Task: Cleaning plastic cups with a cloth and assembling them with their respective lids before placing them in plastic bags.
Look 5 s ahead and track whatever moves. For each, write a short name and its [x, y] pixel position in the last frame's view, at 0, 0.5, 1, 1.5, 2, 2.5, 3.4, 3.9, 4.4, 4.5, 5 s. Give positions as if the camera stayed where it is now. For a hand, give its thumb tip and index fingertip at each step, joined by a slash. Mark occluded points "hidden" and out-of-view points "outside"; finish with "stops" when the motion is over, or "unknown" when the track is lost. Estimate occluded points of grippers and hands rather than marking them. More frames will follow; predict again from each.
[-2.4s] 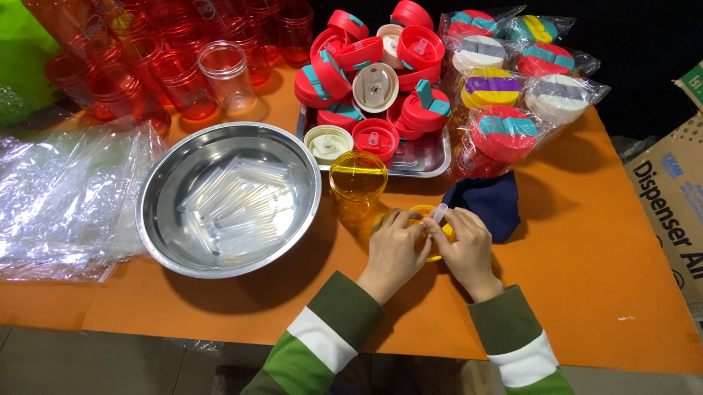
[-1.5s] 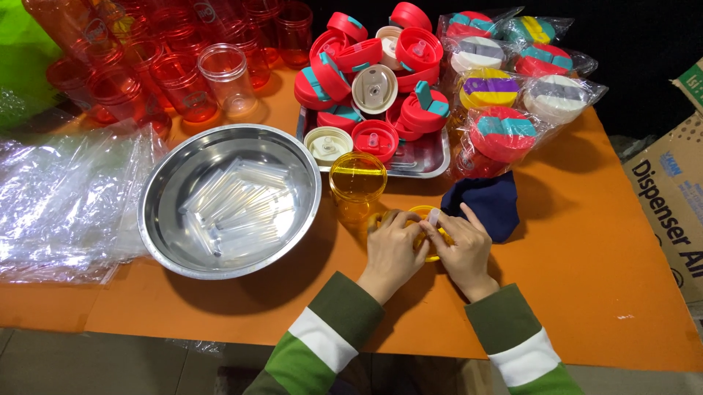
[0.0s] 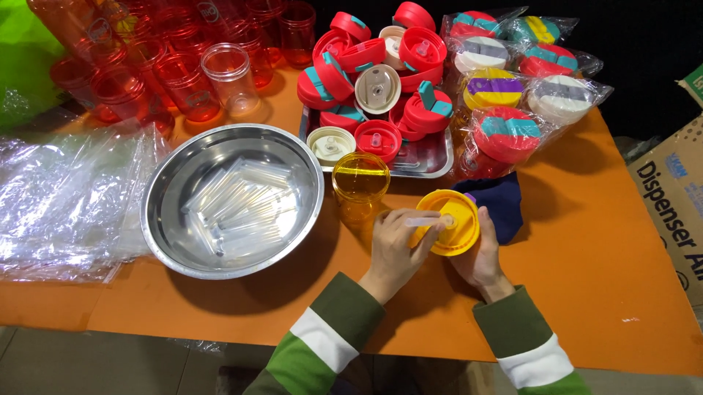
yellow lid with purple flap: [447, 222] [443, 224] [473, 213] [526, 208] [500, 218] [464, 219] [457, 218] [458, 212] [459, 209] [459, 209] [452, 208]
translucent yellow cup: [360, 190] [360, 190] [360, 190] [364, 188] [424, 211] [437, 233] stops
clear plastic straw: [426, 222] [427, 228] [456, 210] [486, 192] [451, 207] hidden hidden hidden hidden hidden hidden
left hand: [439, 224]/[438, 218] [437, 228]/[439, 221] [426, 231]/[410, 207] [386, 201]/[348, 170] [435, 232]/[403, 181] [443, 256]/[434, 196] [442, 252]/[430, 191] [442, 255]/[418, 188] [448, 257]/[424, 190] [447, 256]/[423, 189] [448, 253]/[416, 184]
right hand: [488, 202]/[445, 209] [477, 207]/[435, 214] [516, 213]/[484, 191] [523, 219]/[552, 203] [471, 249]/[524, 206] [445, 249]/[477, 202] [437, 248]/[468, 205] [459, 243]/[494, 195] [457, 239]/[493, 202] [456, 237]/[492, 202] [479, 235]/[481, 202]

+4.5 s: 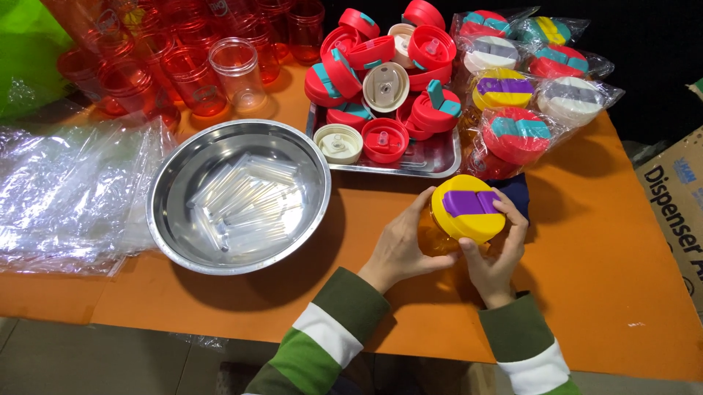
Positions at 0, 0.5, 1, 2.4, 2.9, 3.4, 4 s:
yellow lid with purple flap: [468, 208] [461, 207] [453, 203] [456, 215] [456, 214] [459, 210] [461, 218]
translucent yellow cup: [447, 232] [445, 232] [441, 230] [440, 246] [441, 253] [442, 236] [440, 245]
left hand: [454, 256]/[432, 188] [456, 253]/[425, 183] [453, 252]/[417, 177] [440, 267]/[425, 183] [438, 260]/[431, 185] [449, 254]/[422, 185] [447, 268]/[431, 184]
right hand: [465, 237]/[502, 203] [488, 235]/[491, 203] [505, 227]/[495, 183] [473, 247]/[478, 194] [477, 242]/[470, 195] [448, 239]/[489, 204] [470, 247]/[479, 203]

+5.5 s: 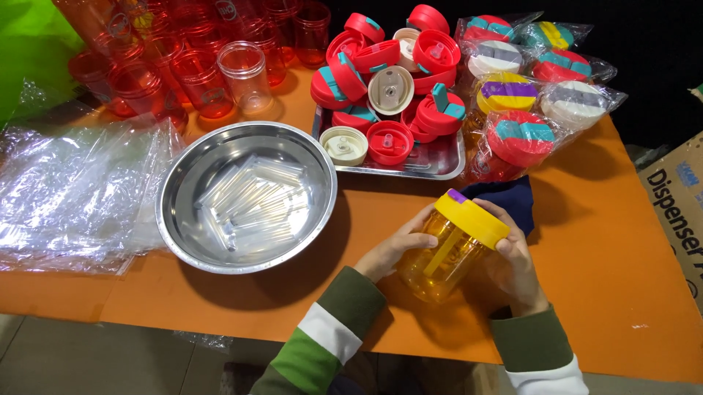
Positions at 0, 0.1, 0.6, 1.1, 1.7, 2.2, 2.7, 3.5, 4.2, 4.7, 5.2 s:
yellow lid with purple flap: [472, 217] [475, 215] [492, 204] [475, 209] [473, 209] [471, 209] [459, 201] [459, 212] [449, 206] [441, 196] [437, 194]
translucent yellow cup: [446, 255] [447, 252] [448, 233] [444, 235] [443, 233] [441, 230] [434, 223] [433, 231] [420, 225] [415, 216] [413, 218]
clear plastic straw: [444, 250] [446, 250] [459, 230] [442, 237] [441, 235] [440, 238] hidden hidden hidden hidden hidden
left hand: [440, 243]/[450, 200] [442, 244]/[447, 194] [451, 256]/[429, 181] [458, 260]/[433, 181] [458, 255]/[432, 181] [459, 258]/[429, 182] [456, 246]/[417, 174] [455, 245]/[422, 193] [445, 249]/[408, 190] [440, 232]/[399, 186] [440, 237]/[396, 184]
right hand: [502, 245]/[477, 200] [504, 238]/[480, 199] [514, 225]/[503, 191] [482, 234]/[485, 197] [474, 234]/[480, 197] [521, 231]/[495, 198] [477, 223]/[492, 199] [432, 207]/[474, 179] [436, 252]/[446, 166] [412, 233]/[452, 142] [419, 240]/[445, 145]

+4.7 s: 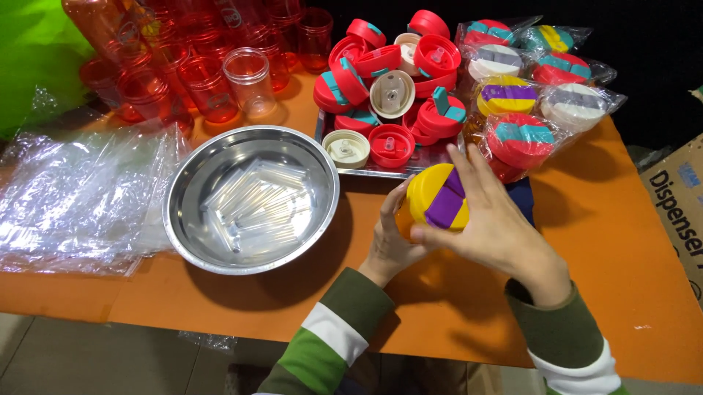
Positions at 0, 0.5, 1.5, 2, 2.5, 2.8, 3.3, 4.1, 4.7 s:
yellow lid with purple flap: [440, 197] [437, 195] [418, 192] [419, 186] [428, 184] stops
clear plastic bag: hidden hidden hidden hidden hidden hidden hidden [259, 151] [354, 144]
clear plastic bag: hidden hidden hidden hidden hidden hidden hidden [241, 150] [233, 164]
left hand: [440, 233]/[398, 188] [440, 238]/[396, 185] [434, 224]/[384, 177] [386, 216]/[363, 163] [258, 184]/[228, 146] [211, 168]/[175, 149] [203, 160]/[182, 157] [291, 175]/[290, 163] [240, 163]/[246, 164]
right hand: [412, 234]/[450, 143] [419, 241]/[443, 147] [405, 225]/[418, 159] [390, 210]/[412, 149] [316, 195]/[321, 151] [301, 194]/[307, 159] [303, 193]/[310, 163] [313, 152]/[314, 136] [383, 145]/[383, 117]

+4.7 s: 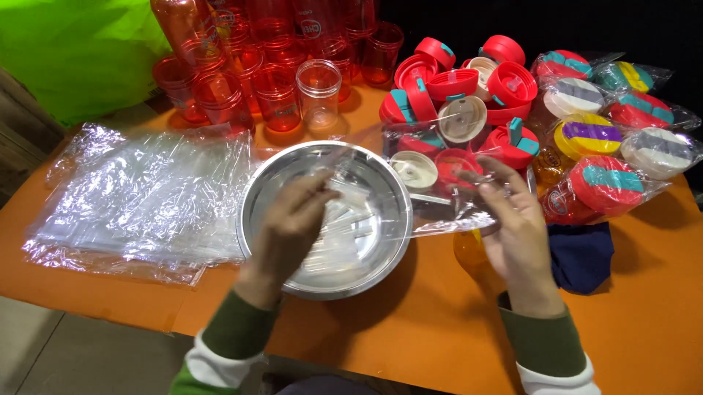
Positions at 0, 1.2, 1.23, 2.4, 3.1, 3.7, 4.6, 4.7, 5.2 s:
clear plastic bag: [445, 181] [464, 187] [464, 187] [467, 243] [487, 298] [473, 316] [511, 302] [512, 295] [513, 295]
clear plastic bag: [324, 192] [214, 173] [214, 180] hidden hidden hidden hidden hidden hidden
left hand: [331, 192]/[337, 193] [229, 167]/[218, 168] [232, 169]/[221, 178] [424, 236]/[425, 230] [459, 270]/[461, 270] [459, 290]/[458, 287] [465, 295]/[456, 292] [462, 290]/[458, 286] [459, 299]/[441, 293]
right hand: [482, 187]/[482, 157] [521, 193]/[519, 167] [521, 193]/[518, 167] [534, 260]/[530, 223] [548, 258]/[536, 253] [510, 295]/[556, 282] [605, 277]/[606, 276] [609, 282]/[608, 278] [601, 280]/[600, 276]

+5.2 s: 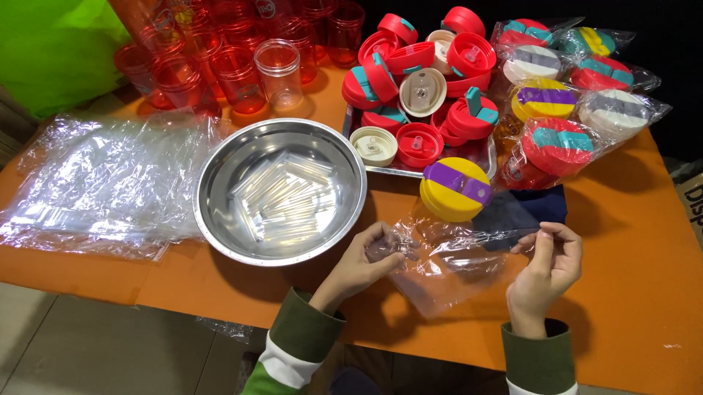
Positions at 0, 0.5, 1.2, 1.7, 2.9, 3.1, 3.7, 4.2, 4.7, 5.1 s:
clear plastic bag: [459, 250] [464, 245] [476, 243] [505, 232] [424, 296] [419, 304] [422, 303] [420, 305] [410, 304] [411, 306]
left hand: [405, 255]/[389, 250] [419, 263]/[427, 230] [428, 285]/[428, 274] [402, 253]/[413, 234] [393, 257]/[395, 249] [419, 262]/[426, 242] [435, 264]/[435, 244] [433, 257]/[440, 246] [431, 254]/[433, 247] [435, 259]/[438, 253]
right hand: [545, 233]/[543, 229] [429, 270]/[435, 253] [429, 290]/[430, 265] [477, 261]/[469, 266] [465, 258]/[458, 231] [456, 263]/[446, 245] [450, 256]/[440, 236] [447, 255]/[441, 244] [441, 256]/[439, 242] [449, 253]/[444, 259]

